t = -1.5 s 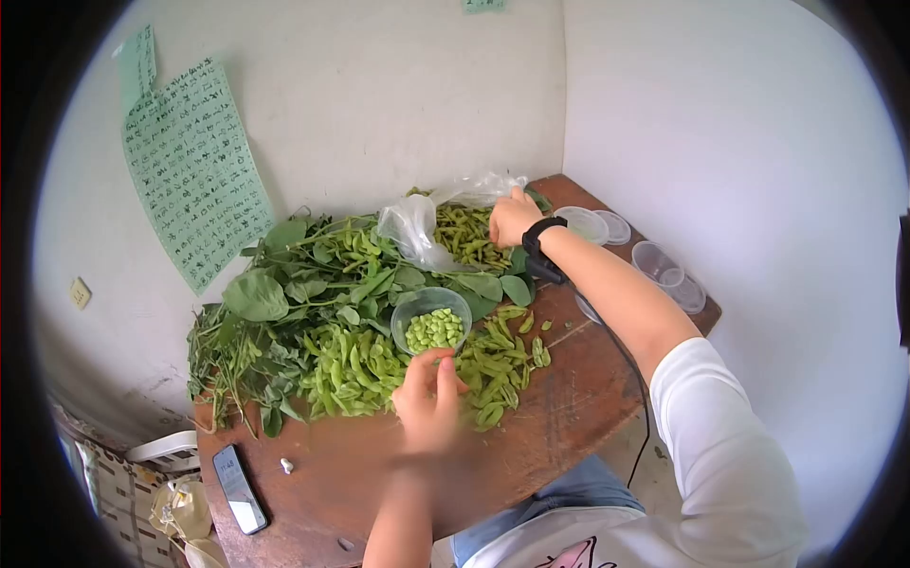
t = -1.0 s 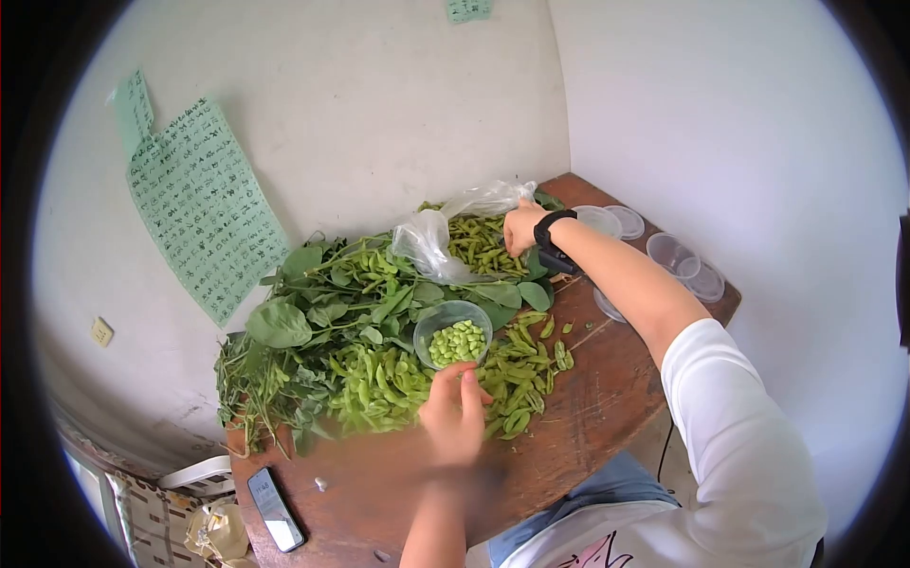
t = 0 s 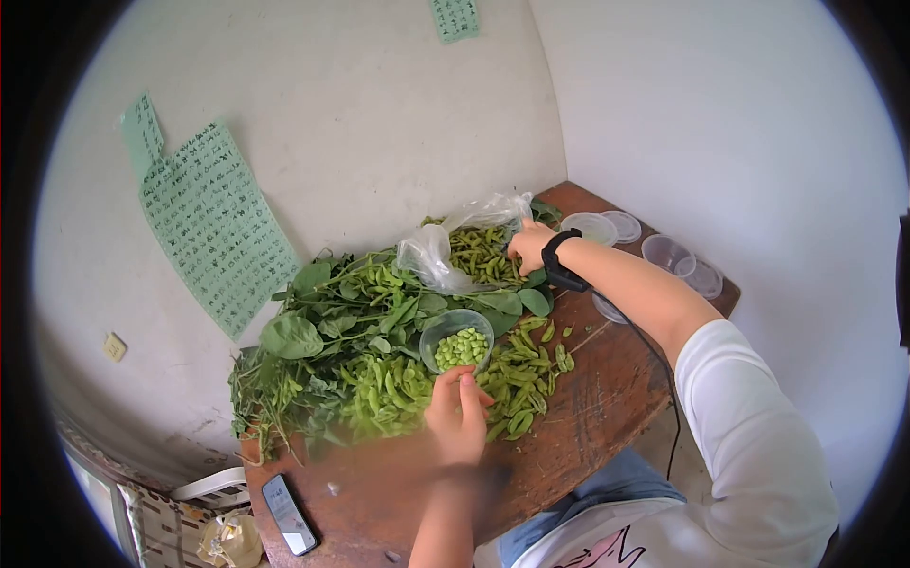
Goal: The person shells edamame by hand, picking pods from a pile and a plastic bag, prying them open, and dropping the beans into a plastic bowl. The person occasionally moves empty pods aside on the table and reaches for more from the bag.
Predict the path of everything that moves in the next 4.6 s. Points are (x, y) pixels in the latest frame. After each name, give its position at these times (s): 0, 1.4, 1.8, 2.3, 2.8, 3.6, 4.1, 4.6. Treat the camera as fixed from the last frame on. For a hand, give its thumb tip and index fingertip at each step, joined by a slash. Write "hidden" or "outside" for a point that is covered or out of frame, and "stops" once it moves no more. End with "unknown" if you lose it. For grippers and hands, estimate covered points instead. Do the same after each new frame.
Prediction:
green edamame pod: hidden (488, 351) (497, 373) (487, 374) (504, 378) (511, 386) (507, 390) (479, 370)
left hand: (466, 376)/(470, 370) (482, 371)/(484, 360) (500, 381)/(494, 374) (490, 378)/(482, 365) (505, 382)/(510, 379) (507, 388)/(525, 400) (509, 391)/(520, 407) (483, 376)/(486, 383)
right hand: (523, 274)/(521, 258) (499, 340)/(484, 332) (504, 374)/(489, 363) (505, 377)/(492, 366) (514, 383)/(496, 372) (519, 392)/(502, 382) (522, 396)/(506, 386) (515, 356)/(493, 331)

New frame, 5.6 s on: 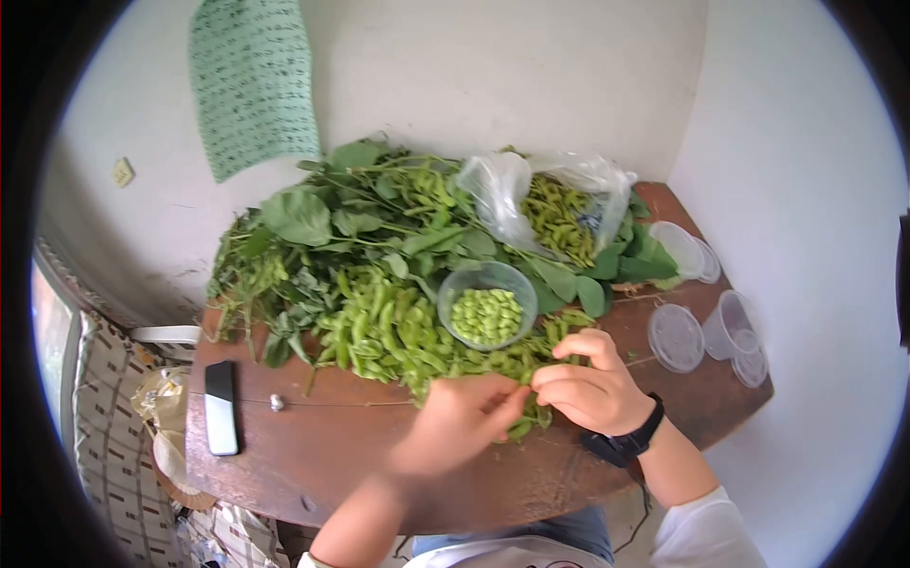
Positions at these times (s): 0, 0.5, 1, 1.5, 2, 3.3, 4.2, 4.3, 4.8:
left hand: (525, 397)/(519, 394) (511, 401)/(501, 402) (523, 398)/(512, 398) (524, 402)/(520, 400) (520, 380)/(521, 394) (518, 380)/(520, 388) (517, 377)/(521, 383) (517, 376)/(525, 383) (510, 371)/(516, 381)
right hand: (548, 400)/(538, 394) (549, 391)/(536, 379) (538, 392)/(534, 373) (538, 396)/(524, 374) (544, 389)/(533, 367) (541, 383)/(524, 367) (552, 373)/(532, 372) (552, 375)/(533, 371) (544, 379)/(532, 363)

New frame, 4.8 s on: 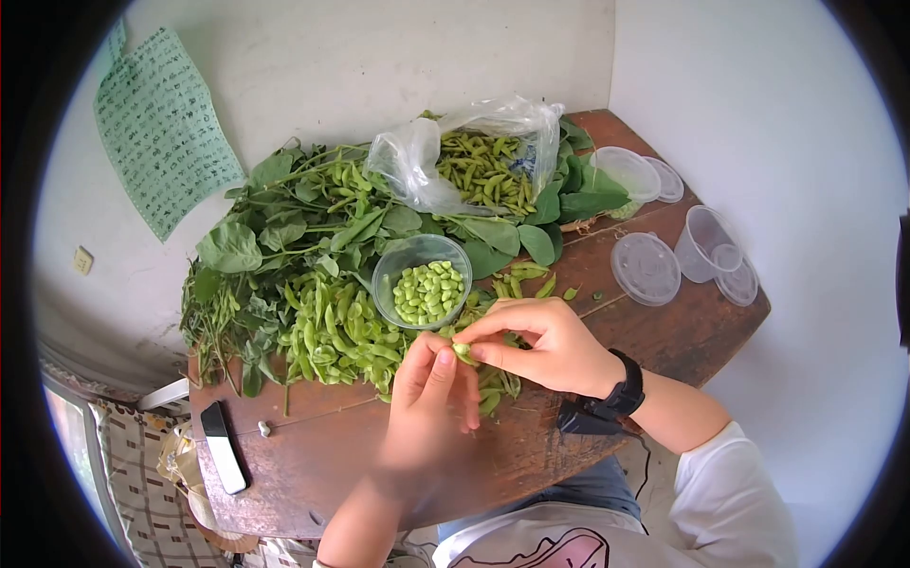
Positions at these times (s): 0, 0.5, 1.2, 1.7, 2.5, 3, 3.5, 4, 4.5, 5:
green edamame pod: (464, 351) (477, 369) hidden hidden hidden hidden hidden hidden hidden hidden
green edamame pod: hidden hidden hidden hidden hidden (441, 351) (447, 337) (464, 347) (469, 362) (469, 355)
left hand: (446, 350)/(458, 359) (462, 373)/(461, 387) (407, 352)/(421, 373) (422, 344)/(421, 343) (382, 349)/(384, 340) (412, 343)/(467, 361) (446, 361)/(470, 357) (461, 362)/(477, 362) (466, 380)/(472, 384) (461, 375)/(470, 378)
right hand: (482, 352)/(465, 337) (491, 375)/(479, 363) (447, 283)/(449, 259) (519, 143)/(535, 173) (512, 130)/(520, 141) (470, 341)/(452, 333) (459, 339)/(443, 332) (474, 353)/(450, 337) (478, 371)/(444, 349) (472, 368)/(439, 330)

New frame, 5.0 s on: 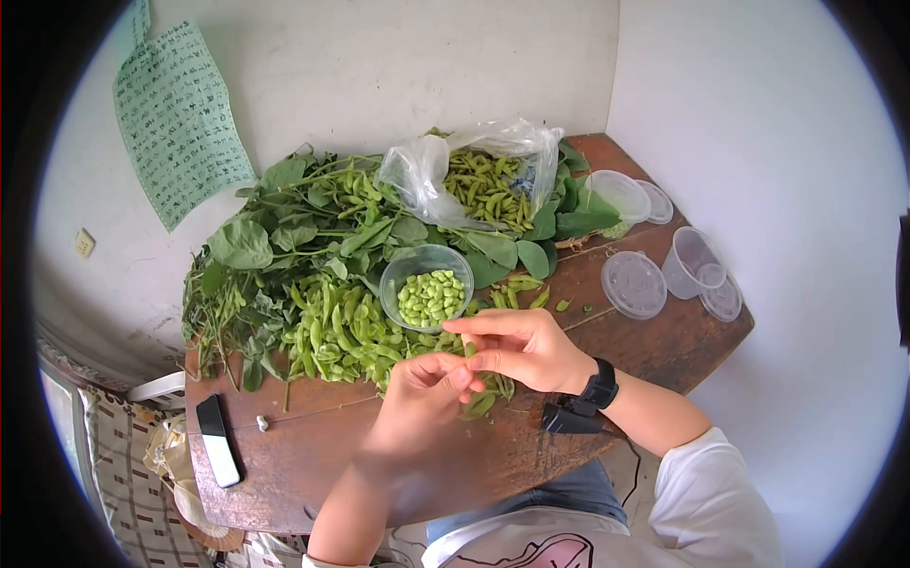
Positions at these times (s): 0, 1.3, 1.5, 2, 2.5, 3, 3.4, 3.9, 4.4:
green edamame pod: (471, 354) (474, 358) (475, 357) (470, 355) (456, 343) (457, 352) (443, 335) (450, 341) (431, 334)
left hand: (463, 372)/(470, 376) (465, 373)/(469, 360) (468, 373)/(470, 354) (469, 366)/(466, 356) (455, 357)/(443, 349) (459, 366)/(449, 355) (450, 356)/(428, 331) (452, 361)/(423, 332) (430, 352)/(407, 324)
right hand: (474, 365)/(445, 330) (475, 372)/(463, 280) (475, 372)/(461, 282) (477, 366)/(459, 288) (470, 354)/(451, 321) (487, 360)/(471, 345) (469, 358)/(459, 339) (472, 351)/(460, 331) (462, 319)/(448, 278)

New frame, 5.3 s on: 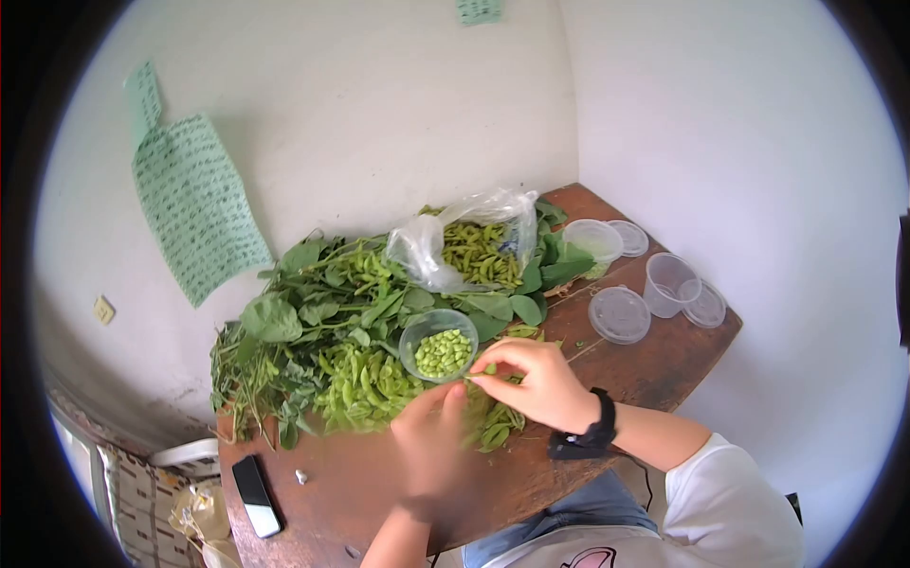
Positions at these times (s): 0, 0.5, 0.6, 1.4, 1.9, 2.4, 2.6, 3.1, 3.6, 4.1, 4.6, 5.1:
green edamame pod: (476, 375) (485, 376) (487, 376) (500, 377) (504, 381) (498, 393) (491, 385) (490, 393) (492, 390) (499, 389) (500, 375) (493, 373)
left hand: (458, 397)/(451, 385) (451, 392)/(446, 381) (458, 393)/(453, 383) (505, 385)/(494, 373) (497, 383)/(506, 384) (507, 393)/(506, 396) (494, 385)/(495, 391) (499, 392)/(497, 390) (501, 392)/(499, 385) (506, 393)/(502, 384) (497, 385)/(489, 370) (486, 383)/(484, 370)
right hand: (482, 379)/(479, 367) (476, 386)/(470, 376) (482, 382)/(474, 376) (508, 359)/(503, 362) (508, 365)/(500, 367) (509, 370)/(499, 375) (508, 376)/(499, 366) (510, 379)/(497, 374) (505, 371)/(496, 373) (507, 368)/(498, 377) (504, 377)/(508, 374) (499, 377)/(502, 377)

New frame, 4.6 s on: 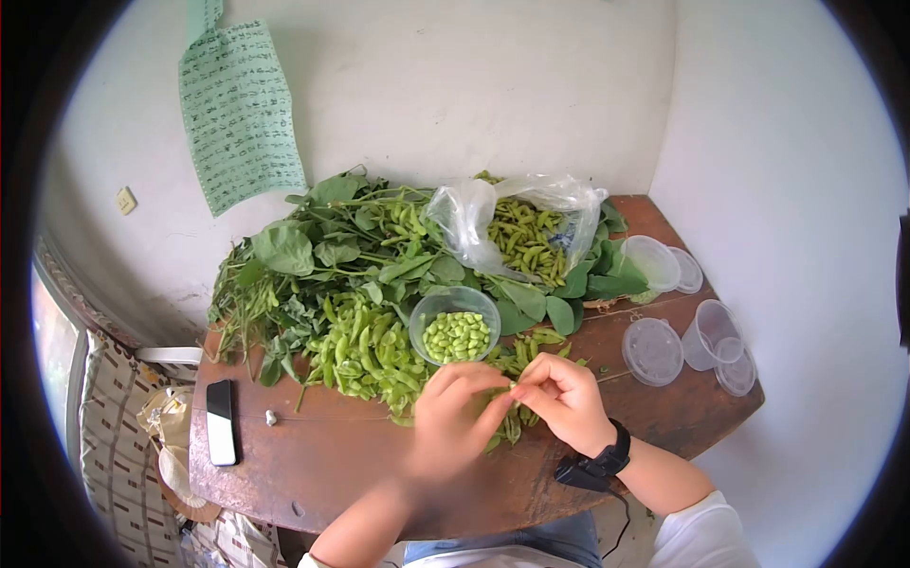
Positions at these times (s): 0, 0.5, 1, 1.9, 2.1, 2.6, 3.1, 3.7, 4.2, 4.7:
left hand: (504, 396)/(502, 378) (493, 389)/(497, 375) (496, 390)/(505, 375) (493, 388)/(490, 377) (497, 389)/(496, 378) (508, 398)/(513, 391) (515, 398)/(511, 389) (455, 334)/(445, 313) (461, 300)/(456, 292) (457, 278)/(456, 265)
right hand: (516, 390)/(521, 388) (510, 388)/(513, 388) (512, 391)/(529, 387) (522, 379)/(524, 362) (520, 384)/(522, 377) (520, 397)/(532, 392) (524, 393)/(533, 384) (554, 342)/(558, 334) (536, 210)/(537, 212) (545, 201)/(533, 198)

